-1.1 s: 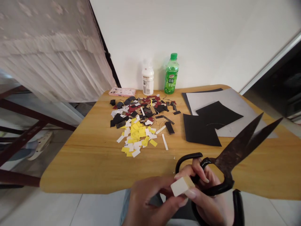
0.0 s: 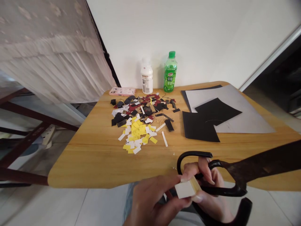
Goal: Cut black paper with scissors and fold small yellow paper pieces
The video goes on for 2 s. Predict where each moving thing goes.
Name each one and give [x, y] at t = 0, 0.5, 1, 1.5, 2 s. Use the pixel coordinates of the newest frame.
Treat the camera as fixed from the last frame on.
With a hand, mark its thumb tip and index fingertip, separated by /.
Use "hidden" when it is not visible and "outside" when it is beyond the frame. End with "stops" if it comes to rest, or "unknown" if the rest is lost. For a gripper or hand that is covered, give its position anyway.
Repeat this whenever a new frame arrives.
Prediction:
large black-handled scissors: [239, 172] [207, 150] [205, 147] [200, 149] [217, 154]
stack of yellow and white paper pieces: [187, 188] [181, 180] [173, 170] [183, 182] [186, 179]
left hand: [189, 200]/[186, 183] [178, 179]/[183, 198] [173, 173]/[176, 182] [184, 184]/[186, 204] [189, 184]/[196, 194]
right hand: [186, 197]/[197, 184] [184, 179]/[191, 170] [186, 168]/[188, 169] [187, 184]/[187, 175] [187, 178]/[196, 174]

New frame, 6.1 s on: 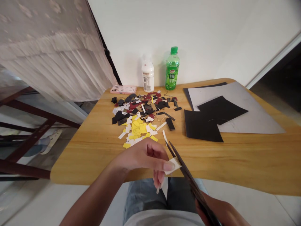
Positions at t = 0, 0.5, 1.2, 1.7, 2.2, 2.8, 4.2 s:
large black-handled scissors: hidden hidden [229, 153] [212, 148] [207, 147] [204, 147] [215, 146]
stack of yellow and white paper pieces: [173, 166] [177, 165] [191, 187] [189, 184] [189, 188] [189, 189] [185, 171]
left hand: [175, 171]/[163, 174] [183, 168]/[169, 172] [193, 196]/[186, 203] [194, 188]/[183, 197] [208, 225]/[204, 167] [208, 222]/[203, 178] [194, 187]/[188, 159]

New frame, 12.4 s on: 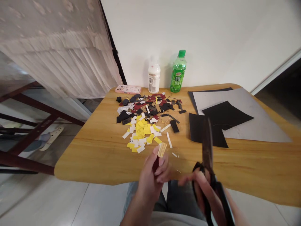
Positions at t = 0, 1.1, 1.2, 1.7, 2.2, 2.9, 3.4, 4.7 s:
large black-handled scissors: [208, 171] [212, 142] [213, 141] [203, 145] [226, 161] [227, 160] [230, 164] [219, 132]
stack of yellow and white paper pieces: [162, 150] [182, 168] [184, 167] [178, 177] [178, 176] [180, 175] [180, 181] [159, 167]
left hand: [158, 146]/[158, 166] [170, 161]/[179, 190] [175, 172]/[176, 172] [181, 181]/[183, 174] [178, 182]/[175, 174] [177, 178]/[177, 172] [178, 188]/[178, 176] [157, 171]/[157, 164]
right hand: [193, 172]/[192, 191] [183, 155]/[196, 160] [185, 155]/[196, 159] [179, 160]/[186, 165] [185, 181]/[193, 175] [190, 176]/[197, 172] [190, 180]/[196, 176] [218, 142]/[226, 142]

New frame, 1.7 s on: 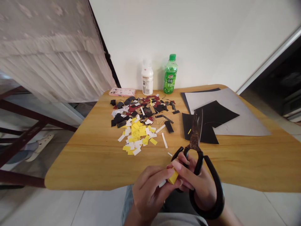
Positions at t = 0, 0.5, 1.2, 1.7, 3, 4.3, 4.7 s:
large black-handled scissors: [194, 143] [213, 155] [215, 155] [216, 158] [210, 130] [184, 128] [184, 128]
stack of yellow and white paper pieces: [173, 176] [173, 174] [175, 174] [175, 178] [155, 167] [141, 164] [140, 167]
left hand: [176, 179]/[177, 172] [173, 180]/[170, 173] [173, 176]/[172, 171] [173, 185]/[173, 174] [153, 171]/[153, 165] [140, 170]/[140, 162] [144, 174]/[140, 164]
right hand: [174, 159]/[181, 164] [179, 178]/[187, 172] [184, 173]/[191, 169] [183, 176]/[190, 173] [210, 139]/[217, 139] [140, 160]/[146, 164] [137, 153]/[145, 161]

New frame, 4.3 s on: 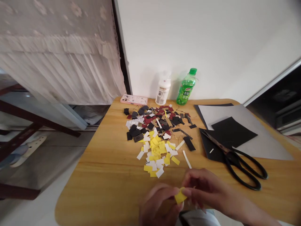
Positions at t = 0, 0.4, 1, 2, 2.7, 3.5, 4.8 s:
stack of yellow and white paper pieces: [181, 196] [180, 199] [182, 196] [181, 193] [182, 195] [181, 196] [178, 187]
small yellow paper piece: hidden hidden [169, 144] [183, 192] [183, 194] [182, 195] [180, 168]
left hand: [179, 202]/[178, 193] [184, 207]/[179, 195] [182, 201]/[181, 193] [183, 197]/[181, 188] [185, 199]/[184, 191] [183, 199]/[182, 191] [177, 192]/[177, 185]
right hand: [182, 193]/[186, 196] [176, 182]/[181, 190] [164, 150]/[164, 149] [183, 204]/[189, 180] [184, 209]/[189, 183] [186, 207]/[185, 179] [179, 165]/[179, 160]

